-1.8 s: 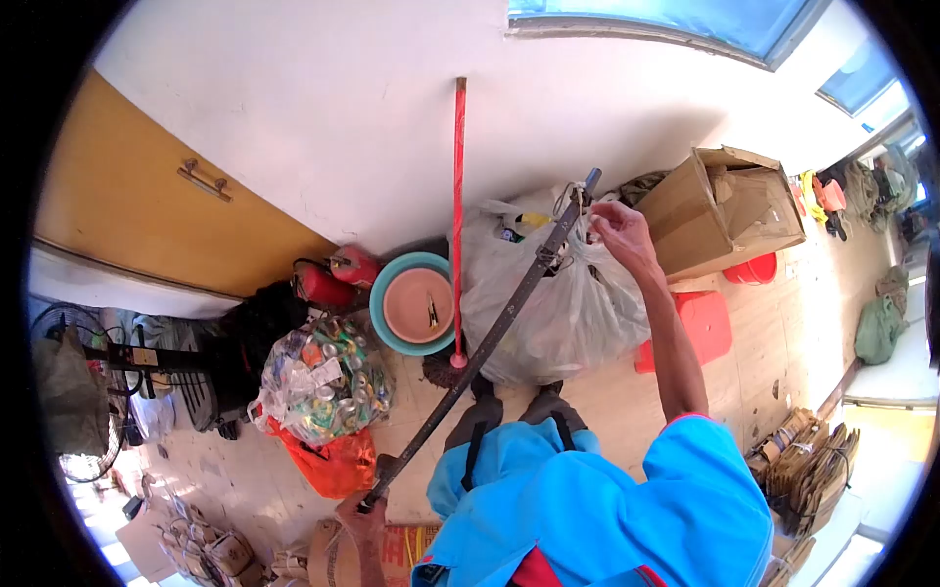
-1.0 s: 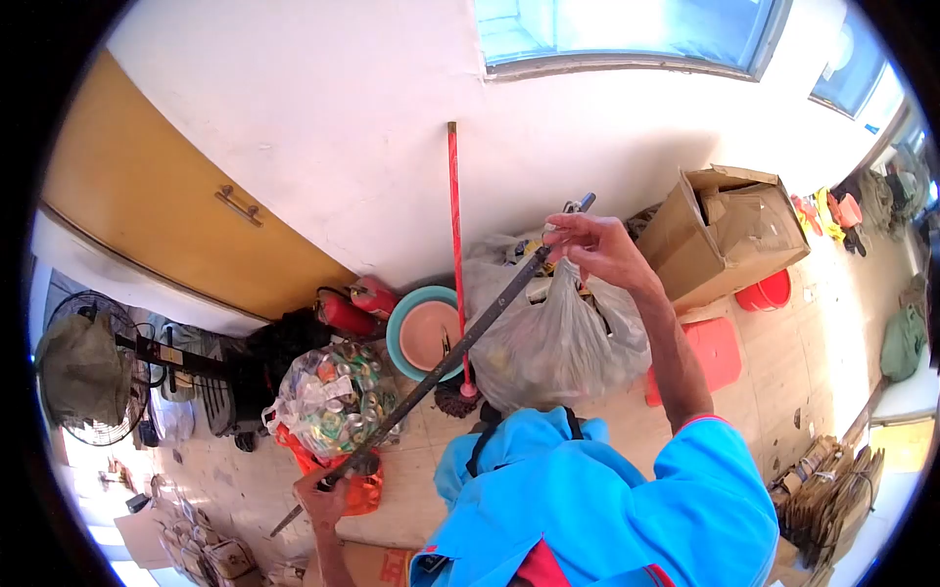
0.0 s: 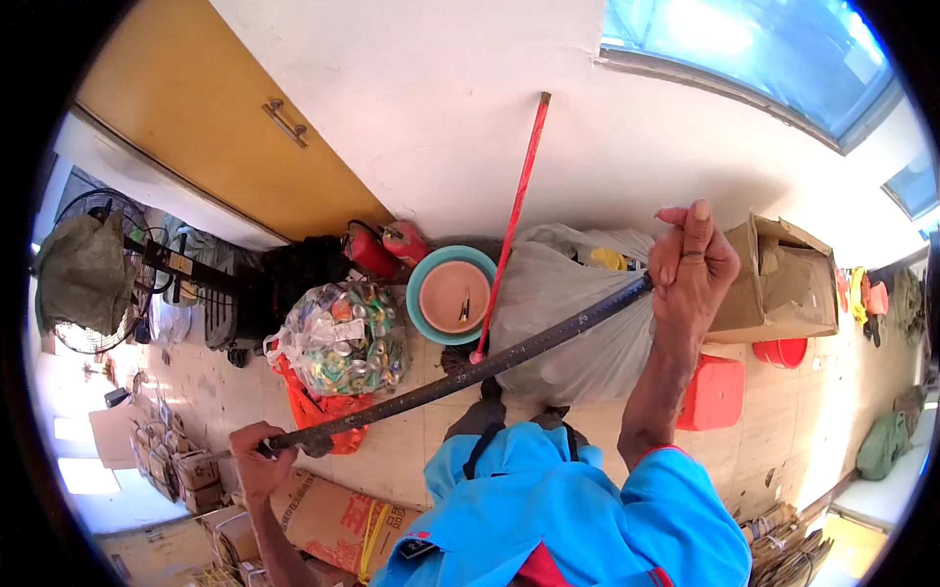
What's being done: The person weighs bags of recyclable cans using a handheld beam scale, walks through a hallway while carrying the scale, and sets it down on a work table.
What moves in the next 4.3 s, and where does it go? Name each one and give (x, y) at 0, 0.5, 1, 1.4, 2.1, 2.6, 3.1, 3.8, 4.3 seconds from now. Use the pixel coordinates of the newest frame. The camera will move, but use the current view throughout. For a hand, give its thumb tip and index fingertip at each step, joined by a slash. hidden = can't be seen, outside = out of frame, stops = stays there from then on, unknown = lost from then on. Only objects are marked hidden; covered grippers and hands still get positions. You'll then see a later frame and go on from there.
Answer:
long dark beam scale: (477, 373) (432, 345) (264, 400) (234, 418) (206, 403) (199, 394) (197, 388) stops
large translucent gray plastic bag of recyclables: (573, 314) (583, 313) (584, 336) (586, 345) (580, 344) (575, 336) (572, 333) stops
metal scale counterweight: hidden (291, 399) (229, 401) (185, 406) (166, 401) (163, 390) (164, 385) (159, 375) (157, 377)
left hand: (288, 439)/(279, 438) (236, 409)/(229, 401) (187, 387)/(161, 377) (155, 397)/(134, 386) (135, 377)/(112, 370) (126, 348)/(89, 351) (125, 356)/(96, 355) (123, 347)/(101, 346) (123, 353)/(95, 358)
right hand: (706, 209)/(662, 217) (731, 161)/(685, 164) (834, 138)/(798, 108) (845, 156)/(800, 120) (853, 180)/(802, 141) (855, 176)/(812, 141) (856, 170)/(810, 141) (854, 181)/(808, 146) (845, 181)/(801, 147)

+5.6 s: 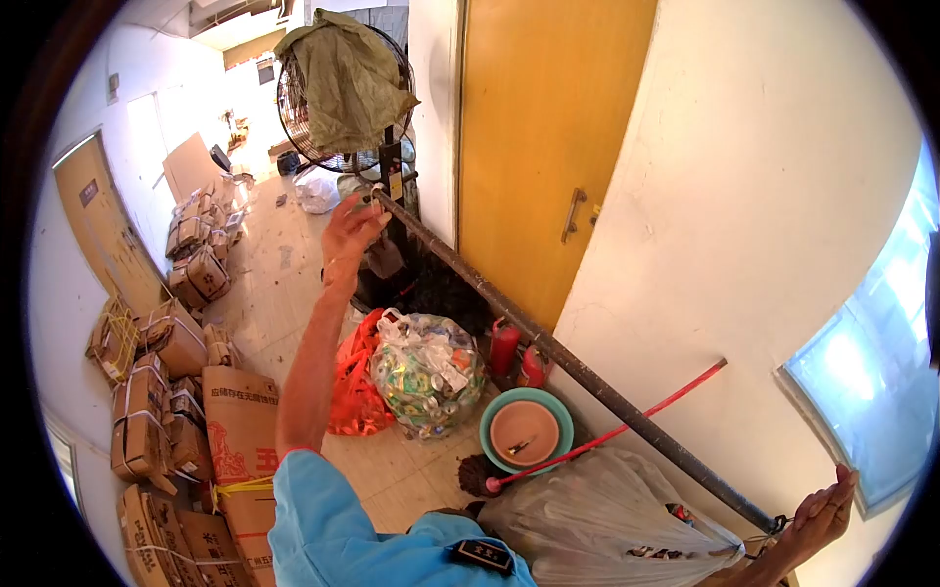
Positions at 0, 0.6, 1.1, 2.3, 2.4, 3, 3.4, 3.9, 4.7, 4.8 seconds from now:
long dark beam scale: (564, 360) (552, 362) (546, 375) (522, 399) (521, 399) (527, 391) (534, 383) (554, 372) (561, 344) (564, 347)
metal scale counterweight: (383, 260) (376, 268) (373, 285) (355, 308) (356, 309) (373, 305) (379, 293) (382, 281) (386, 261) (384, 259)
left hand: (380, 218)/(363, 197) (357, 224)/(368, 215) (334, 235)/(354, 230) (331, 267)/(329, 254) (334, 266)/(326, 250) (359, 257)/(350, 242) (367, 245)/(358, 227) (341, 253)/(320, 235) (368, 217)/(347, 166) (376, 211)/(377, 161)

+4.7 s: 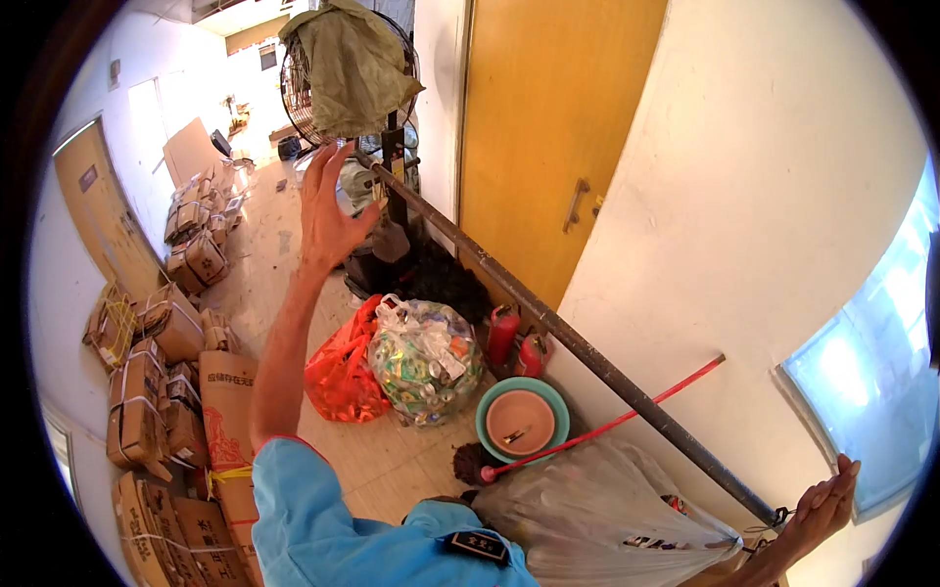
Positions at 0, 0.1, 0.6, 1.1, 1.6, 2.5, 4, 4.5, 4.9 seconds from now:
long dark beam scale: (564, 332) (567, 335) (534, 389) (510, 402) (495, 428) (499, 436) hidden hidden hidden
large translucent gray plastic bag of recyclables: (605, 517) (606, 518) (587, 511) (573, 509) (556, 520) (545, 520) (576, 522) stops
metal scale counterweight: (389, 244) (388, 242) (414, 319) (408, 342) (362, 373) (356, 352) hidden hidden hidden
left hand: (373, 198)/(354, 146) (382, 192)/(385, 142) (392, 290)/(398, 280) (393, 329)/(397, 314) (364, 353)/(364, 334) (366, 343)/(374, 323) unknown
right hand: (856, 470)/(846, 456) (854, 472)/(844, 457) (786, 484)/(777, 476) (781, 477)/(777, 470) (768, 516)/(759, 518) (715, 568)/(710, 568) unknown

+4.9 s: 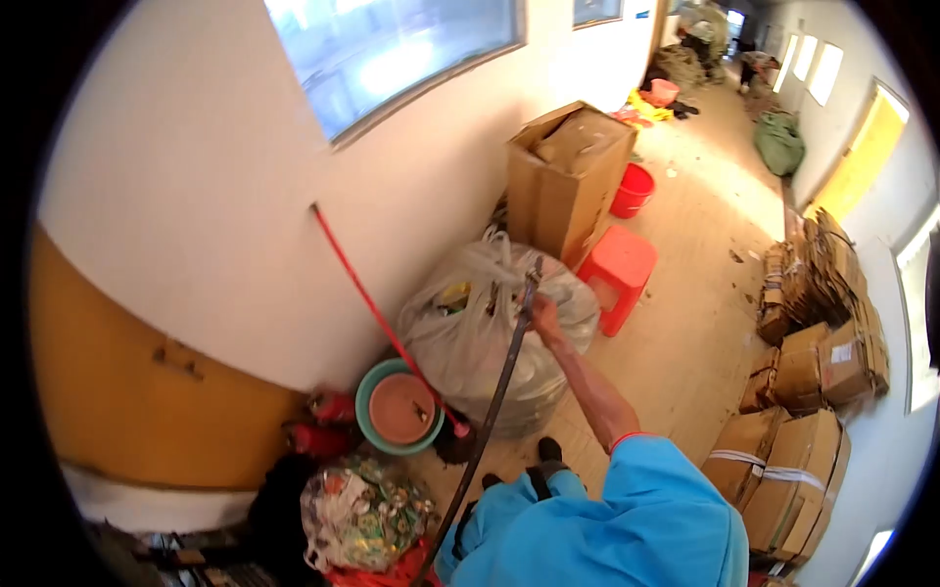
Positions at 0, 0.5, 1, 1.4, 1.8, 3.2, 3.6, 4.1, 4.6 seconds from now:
long dark beam scale: hidden (478, 449) (480, 465) (487, 481) (526, 497) (771, 329) (787, 280) (796, 215) (783, 163)
metal scale counterweight: hidden hidden outside (401, 582) (390, 546) hidden hidden hidden hidden

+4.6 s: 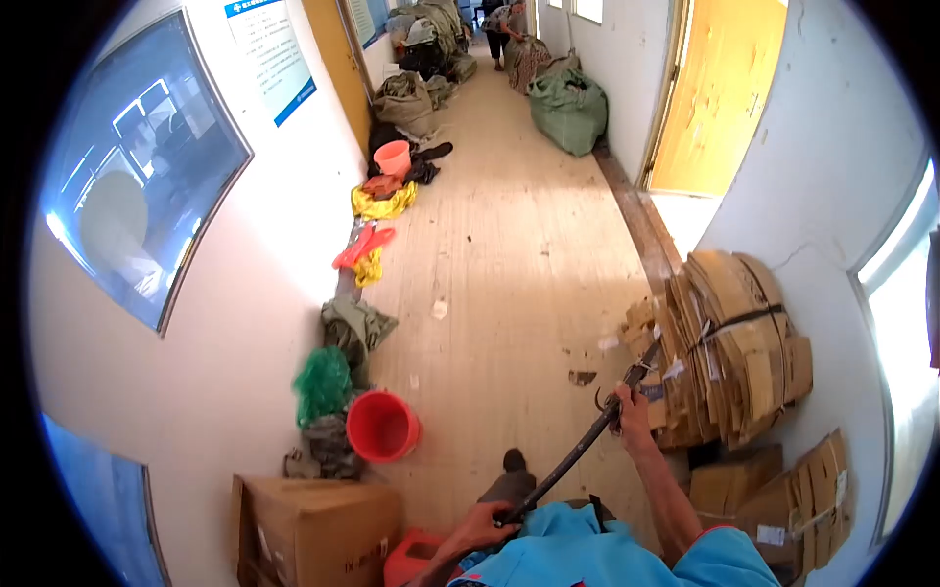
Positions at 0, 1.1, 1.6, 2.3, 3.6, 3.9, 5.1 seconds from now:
long dark beam scale: (573, 456) (487, 142) (468, 103) (459, 73) (447, 52) (447, 54) (463, 35)
left hand: (519, 524)/(518, 510) (475, 160)/(473, 165) (460, 111)/(459, 115) (458, 77)/(458, 80) (448, 52)/(448, 53) (446, 53)/(445, 55) (459, 36)/(459, 36)
right hand: (623, 381)/(615, 397) (520, 121)/(524, 131) (532, 171)/(537, 173) (501, 33)/(503, 34) (501, 49)/(500, 51) (490, 52)/(490, 53) (497, 41)/(496, 42)

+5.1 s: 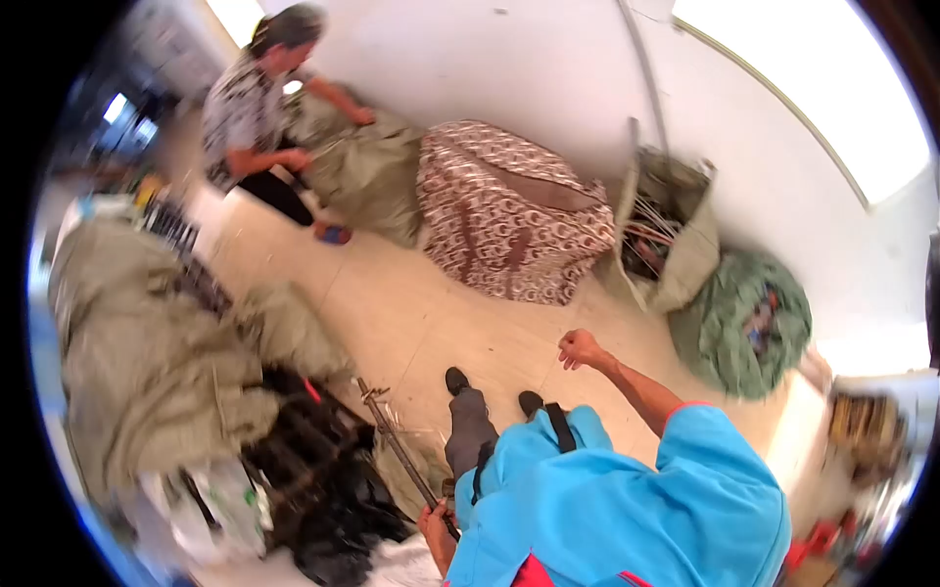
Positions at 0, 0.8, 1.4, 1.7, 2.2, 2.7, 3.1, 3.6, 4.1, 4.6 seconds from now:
long dark beam scale: (404, 458) (380, 299) (381, 279) (374, 259) (372, 234) (405, 190) (413, 203) (433, 227) (419, 231) (412, 209)
metal scale counterweight: hidden (387, 342) hidden hidden hidden hidden hidden hidden hidden (419, 221)
brown and white patterned bag: (511, 213) (511, 213) (511, 213) (511, 213) (511, 213) (528, 178) (522, 188) (515, 186) (495, 177) (521, 173)
left hand: (442, 502)/(442, 503) (368, 356)/(366, 357) (362, 318)/(367, 323) (348, 295)/(353, 300) (349, 269)/(356, 272) (391, 214)/(396, 221) (409, 225)/(412, 232) (429, 248)/(434, 257) (407, 253)/(410, 258) (414, 232)/(415, 234)
right hand: (564, 344)/(563, 350) (560, 357)/(556, 364) (563, 306)/(557, 313) (529, 280)/(526, 287) (551, 238)/(546, 245) (579, 167)/(598, 171) (568, 163)/(589, 148) (561, 152)/(562, 153) (578, 112)/(576, 110) (604, 112)/(603, 111)

